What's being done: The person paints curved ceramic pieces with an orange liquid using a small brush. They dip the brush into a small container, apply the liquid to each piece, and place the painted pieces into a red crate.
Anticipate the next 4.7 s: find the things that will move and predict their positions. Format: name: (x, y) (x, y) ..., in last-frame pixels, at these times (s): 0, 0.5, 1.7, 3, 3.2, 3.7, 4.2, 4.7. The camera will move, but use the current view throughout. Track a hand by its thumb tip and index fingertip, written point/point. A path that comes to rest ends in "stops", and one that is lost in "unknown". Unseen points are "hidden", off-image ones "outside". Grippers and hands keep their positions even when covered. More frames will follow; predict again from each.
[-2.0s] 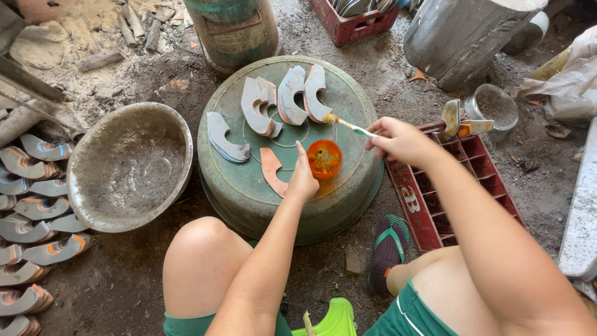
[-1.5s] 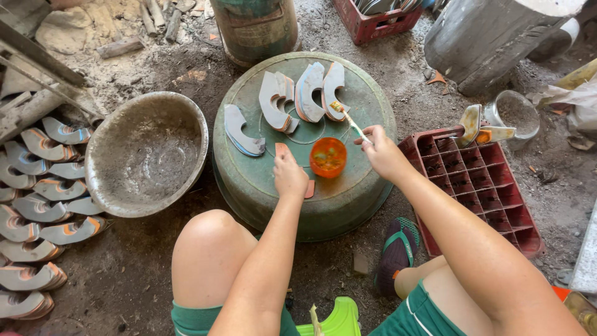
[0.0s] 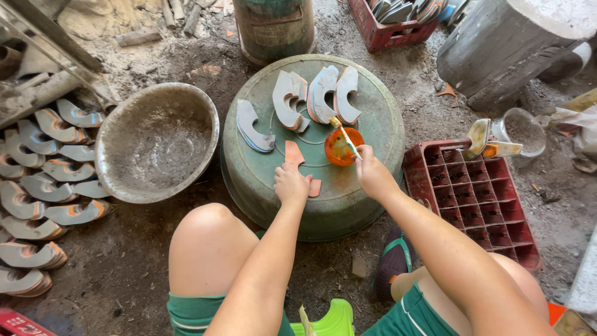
white and green toothbrush: (348, 140) (350, 138) (364, 124) (362, 114) (366, 114) (379, 111) (368, 121) (361, 122)
salmon-orange curved piece: (297, 168) (308, 156) (319, 142) (310, 165) (309, 157) (329, 140) (328, 120) (334, 115)
left hand: (310, 176)/(287, 169) (319, 158)/(300, 152) (336, 152)/(308, 137) (316, 163)/(301, 157) (305, 157)/(308, 155) (326, 145)/(327, 141) (317, 112)/(327, 117) (324, 112)/(332, 121)
right hand: (357, 159)/(359, 149) (362, 154)/(364, 149) (375, 140)/(375, 134) (369, 133)/(370, 128) (372, 133)/(374, 128) (381, 131)/(384, 127) (382, 140)/(384, 132) (374, 141)/(377, 131)

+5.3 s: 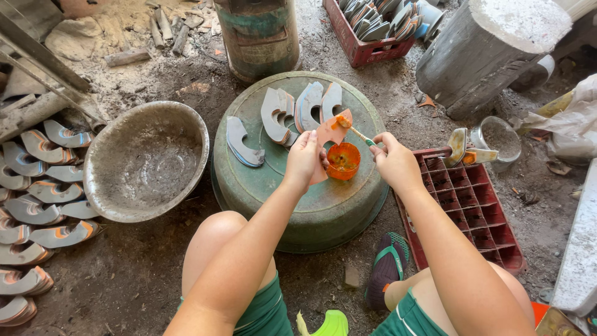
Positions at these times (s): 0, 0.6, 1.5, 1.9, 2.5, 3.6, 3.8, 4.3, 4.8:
white and green toothbrush: (361, 135) (354, 135) (366, 130) (365, 130) (364, 130) (362, 130) (362, 130) (341, 137) (348, 133)
salmon-orange curved piece: (324, 137) (317, 127) (323, 130) (323, 130) (323, 129) (321, 129) (321, 129) (320, 130) (313, 123)
left hand: (314, 131)/(322, 140) (304, 124)/(314, 129) (311, 127)/(320, 135) (311, 126)/(319, 136) (310, 126)/(319, 135) (309, 125)/(319, 134) (309, 125)/(319, 133) (307, 125)/(318, 136) (297, 118)/(311, 127)
right hand: (370, 149)/(373, 143) (365, 149)/(366, 144) (377, 143)/(381, 139) (374, 142)/(379, 138) (374, 143)/(379, 140) (372, 143)/(377, 140) (370, 143)/(375, 142) (354, 152)/(358, 148) (357, 150)/(359, 148)

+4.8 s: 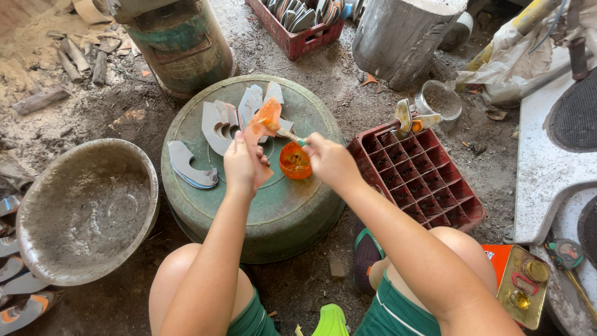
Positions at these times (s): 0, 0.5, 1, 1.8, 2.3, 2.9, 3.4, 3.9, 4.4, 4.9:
white and green toothbrush: (291, 136) (307, 122) (314, 119) (300, 130) (313, 121) (304, 125) (302, 133) (312, 127) (305, 135) (307, 136)
salmon-orange curved piece: (256, 133) (263, 131) (265, 134) (268, 135) (258, 131) (254, 121) (262, 126) (268, 126) stops
left hand: (237, 133)/(255, 138) (246, 130)/(261, 136) (246, 133)/(261, 146) (239, 130)/(261, 146) (232, 129)/(257, 140) (241, 130)/(256, 129) (249, 132)/(262, 137) (256, 132)/(268, 137) stops
right hand: (304, 151)/(306, 147) (317, 136)/(320, 132) (324, 134)/(328, 134) (308, 145)/(311, 141) (326, 134)/(326, 136) (317, 131)/(316, 139) (310, 145)/(319, 149) (318, 138)/(330, 139) (311, 144)/(327, 143) (313, 142)/(329, 144)

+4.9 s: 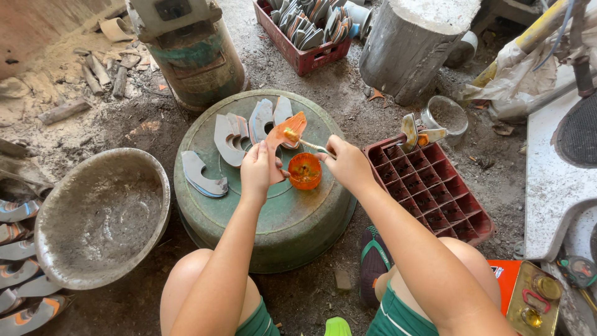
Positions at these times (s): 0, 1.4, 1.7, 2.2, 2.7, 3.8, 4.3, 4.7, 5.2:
white and green toothbrush: (312, 146) (306, 170) (305, 175) (331, 152) (314, 144) (302, 137) (308, 129) (310, 124) (338, 108)
salmon-orange curved piece: (276, 138) (286, 156) (285, 157) (279, 159) (283, 138) (268, 132) (267, 128) (266, 126) (270, 133)
left hand: (264, 142)/(276, 148) (287, 170)/(287, 163) (284, 169)/(284, 163) (279, 173)/(279, 165) (282, 154)/(285, 146) (243, 134)/(260, 137) (246, 133)/(261, 135) (246, 133)/(260, 138) (258, 134)/(269, 137)
right hand: (318, 151)/(334, 153) (317, 171)/(317, 171) (313, 174)/(315, 173) (346, 155)/(345, 154) (333, 153)/(330, 143) (314, 150)/(314, 140) (323, 142)/(322, 133) (322, 142)/(321, 133) (347, 125)/(349, 120)

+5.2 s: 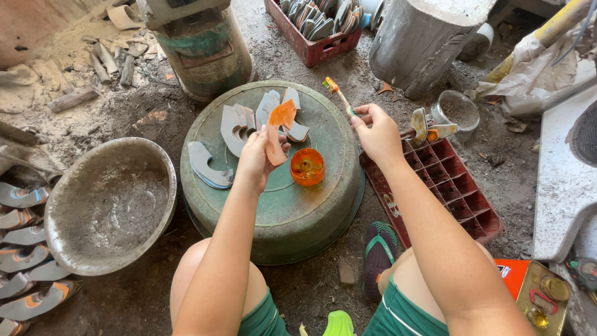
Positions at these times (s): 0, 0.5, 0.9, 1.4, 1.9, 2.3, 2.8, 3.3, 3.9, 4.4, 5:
white and green toothbrush: (345, 102) (322, 159) (309, 170) (316, 172) (311, 178) (326, 164) (327, 159) (333, 140) (321, 139) (317, 152) (332, 131)
salmon-orange curved piece: (275, 126) (280, 131) (296, 159) (294, 157) (288, 156) (287, 156) (300, 146) (300, 145) (302, 143) (294, 139) (299, 136)
left hand: (263, 127)/(275, 130) (275, 165)/(269, 144) (299, 186)/(290, 170) (303, 180)/(289, 169) (298, 180)/(284, 170) (298, 179)/(284, 168) (291, 176)/(290, 158) (282, 174)/(287, 153) (283, 173)/(288, 152) (282, 170)/(283, 149) (283, 168)/(287, 146)
right hand: (354, 119)/(356, 114) (337, 160)/(337, 155) (317, 170)/(317, 168) (322, 174)/(326, 170) (323, 177)/(323, 176) (336, 167)/(339, 163) (345, 162)/(340, 155) (346, 154)/(341, 148) (336, 154)/(333, 146) (339, 156)/(334, 150) (348, 143)/(347, 137)

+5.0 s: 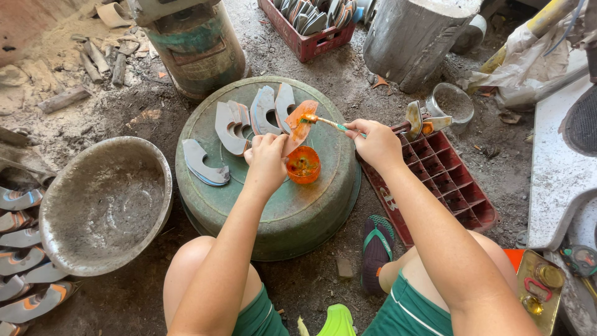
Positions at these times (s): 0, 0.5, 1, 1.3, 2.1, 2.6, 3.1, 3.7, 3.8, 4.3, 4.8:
white and green toothbrush: (331, 122) (330, 134) (316, 135) (329, 130) (325, 141) (305, 163) (321, 159) (314, 159) (322, 150) (337, 147) (316, 151)
salmon-orange curved piece: (298, 128) (298, 132) (303, 132) (289, 121) (281, 136) (295, 150) (293, 149) (291, 150) (291, 151) (300, 155) (294, 159)
small orange cup: (302, 165) (302, 165) (302, 165) (302, 165) (302, 165) (302, 165) (302, 165) (302, 165) (300, 164) (292, 158) (278, 158)
left hand: (283, 160)/(286, 137) (281, 161)/(285, 139) (284, 162)/(290, 141) (280, 155)/(278, 132) (282, 167)/(273, 149) (297, 174)/(286, 160) (295, 173)/(285, 162) (295, 170)/(284, 162) (296, 173)/(284, 162) (300, 182)/(291, 165) (295, 187)/(288, 170)
right hand: (348, 134)/(347, 129) (347, 144)/(347, 142) (332, 144)/(333, 140) (347, 140)/(347, 136) (343, 146)/(343, 146) (315, 162)/(316, 160) (331, 160)/(339, 157) (322, 159)/(330, 158) (332, 150)/(340, 150) (353, 148)/(357, 148) (329, 156)/(326, 152)

